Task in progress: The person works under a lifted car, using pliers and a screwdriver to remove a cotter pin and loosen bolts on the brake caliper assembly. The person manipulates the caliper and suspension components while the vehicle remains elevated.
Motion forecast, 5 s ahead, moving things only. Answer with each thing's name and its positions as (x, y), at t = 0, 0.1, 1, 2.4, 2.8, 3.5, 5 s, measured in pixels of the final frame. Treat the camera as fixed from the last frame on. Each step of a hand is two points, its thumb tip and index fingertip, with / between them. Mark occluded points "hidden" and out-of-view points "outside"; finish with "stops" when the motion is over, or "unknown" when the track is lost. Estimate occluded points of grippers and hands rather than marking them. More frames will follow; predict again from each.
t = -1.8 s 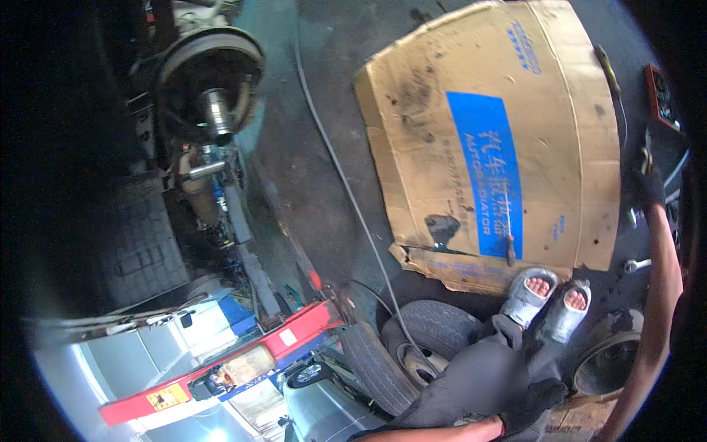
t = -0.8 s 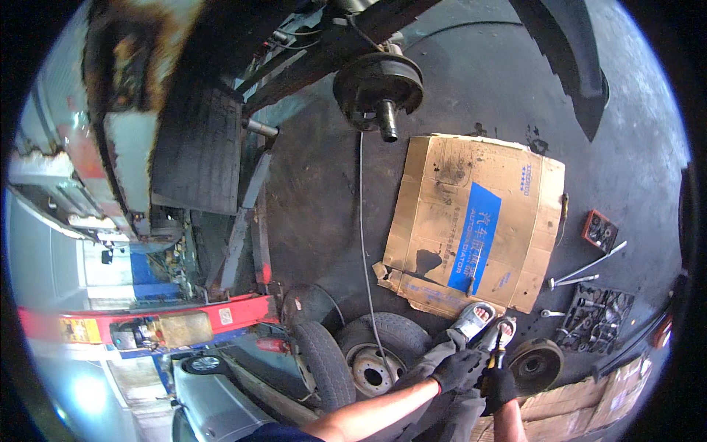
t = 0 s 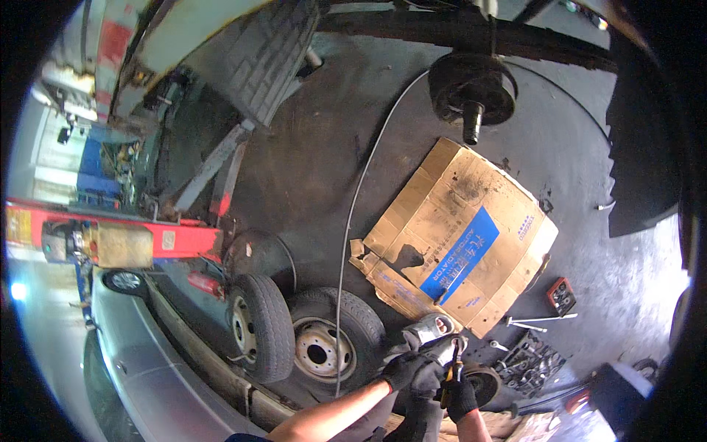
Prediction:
yellow and black pliers: (455, 365) (453, 364) (415, 345) (428, 351) (425, 383) (491, 411) (275, 418)
left hand: (421, 363)/(424, 362) (415, 355)/(417, 355) (365, 376)/(363, 371) (383, 369)/(382, 366) (375, 369)/(376, 365) (328, 436)/(331, 433) outside
right hand: (447, 377)/(447, 374) (451, 374)/(447, 378) (420, 368)/(422, 364) (433, 375)/(433, 367) (418, 387)/(423, 377) (484, 420)/(487, 414) (286, 428)/(289, 417)

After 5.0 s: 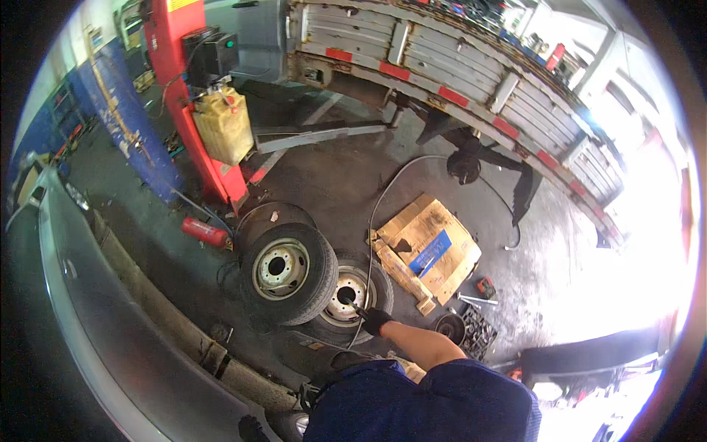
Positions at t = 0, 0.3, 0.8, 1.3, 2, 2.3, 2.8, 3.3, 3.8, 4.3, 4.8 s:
yellow and black pliers: (360, 312) (386, 341) (287, 267) (199, 230) (115, 170) (99, 153) (101, 131) (111, 125) (128, 102) (141, 82) (171, 80)
left hand: (243, 418)/(242, 414) (185, 394)/(186, 385) (143, 334)/(146, 329) (130, 284)/(133, 280) (98, 209)/(100, 205) (88, 191)/(89, 192) (86, 163)/(87, 166) (84, 169)/(84, 170) (96, 141)/(96, 142) (126, 92)/(127, 93) (156, 89)/(158, 88)
right hand: (364, 327)/(364, 317) (380, 348)/(380, 345) (286, 281)/(288, 282) (199, 237)/(199, 237) (114, 172)/(116, 175) (98, 156)/(99, 159) (98, 134)/(99, 136) (109, 126)/(110, 128) (122, 107)/(124, 108) (135, 86)/(138, 86) (166, 83)/(169, 82)

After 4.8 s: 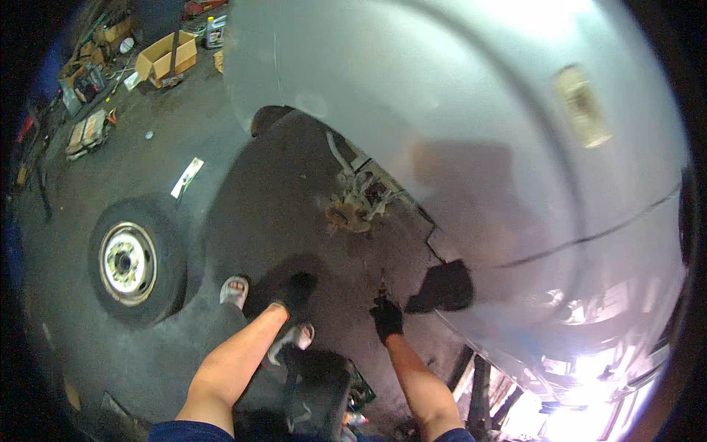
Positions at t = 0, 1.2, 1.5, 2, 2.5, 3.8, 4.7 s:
yellow and black pliers: (382, 294) (384, 173) (387, 173) (395, 190) (392, 198) (381, 179) (392, 196)
left hand: (307, 288)/(309, 278) (345, 188)/(350, 178) (342, 184)/(348, 175) (341, 185)/(347, 178) (340, 182)/(345, 180) (343, 173)/(345, 174) (340, 180)/(348, 174)
right hand: (372, 310)/(376, 301) (389, 180)/(394, 176) (394, 178)/(398, 174) (397, 204)/(398, 195) (395, 212)/(393, 201) (382, 180)/(379, 174) (391, 209)/(389, 206)

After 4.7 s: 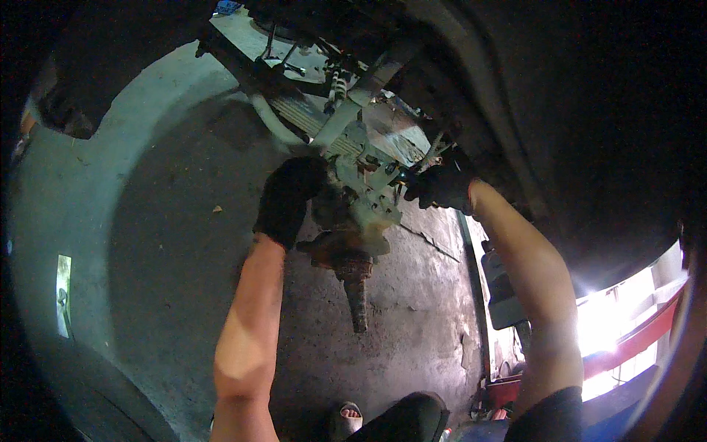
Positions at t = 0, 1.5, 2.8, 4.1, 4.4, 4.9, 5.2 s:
yellow and black pliers: (407, 178) (419, 186) (414, 168) (412, 179) (405, 184) (404, 196) (400, 193)
left hand: (311, 183)/(322, 166) (275, 168)/(281, 161) (264, 166)/(268, 157) (252, 167)/(256, 156) (244, 169)/(250, 167) (278, 186)/(287, 173) (285, 184)/(288, 175)
right hand: (415, 200)/(406, 196) (412, 191)/(412, 194) (430, 176)/(420, 169) (413, 189)/(412, 188) (410, 198)/(392, 180) (413, 201)/(401, 201) (412, 197)/(399, 198)

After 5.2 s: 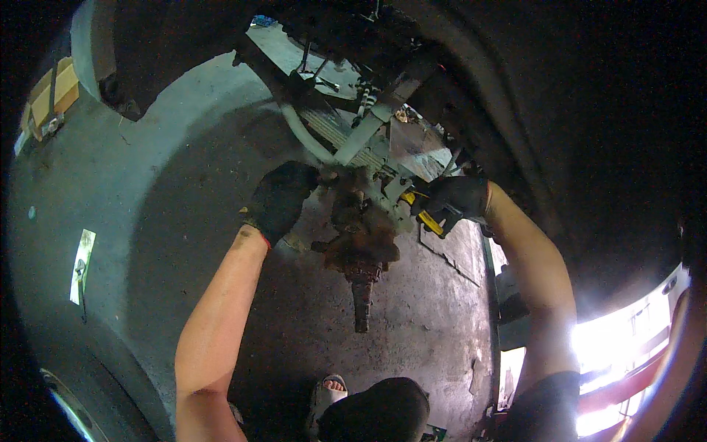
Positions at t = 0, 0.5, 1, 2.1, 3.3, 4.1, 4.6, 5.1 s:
yellow and black pliers: (415, 206) (411, 207) (411, 211) (410, 209) (403, 153) (442, 171) (413, 199) (419, 184)
left hand: (307, 187)/(311, 179) (337, 198)/(346, 186) (376, 238)/(373, 219) (371, 230)/(370, 220) (366, 227)/(365, 218) (375, 237)/(369, 222) (338, 223)/(341, 218) (305, 233)/(322, 208)
right hand: (426, 210)/(415, 211) (422, 209)/(407, 202) (416, 204)/(410, 213) (416, 214)/(412, 216) (408, 144)/(411, 130) (438, 196)/(443, 188) (415, 212)/(421, 195) (418, 212)/(426, 193)

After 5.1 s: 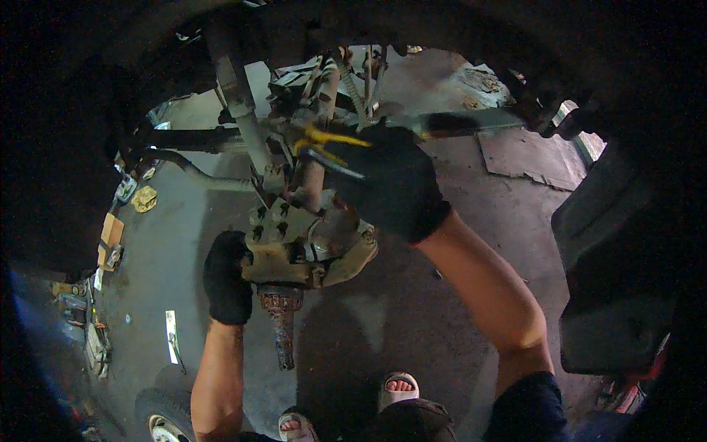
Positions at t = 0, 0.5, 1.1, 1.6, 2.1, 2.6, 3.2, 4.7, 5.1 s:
yellow and black pliers: (320, 146) (327, 168) (405, 176) (338, 184) (329, 171) (327, 173) (323, 180) (347, 165) (359, 162)
right hand: (347, 180)/(341, 148) (348, 189)/(350, 169) (395, 212)/(398, 194) (364, 206)/(347, 195) (354, 195)/(340, 183) (353, 199)/(342, 185) (361, 207)/(344, 195) (361, 186)/(349, 162) (373, 180)/(366, 155)

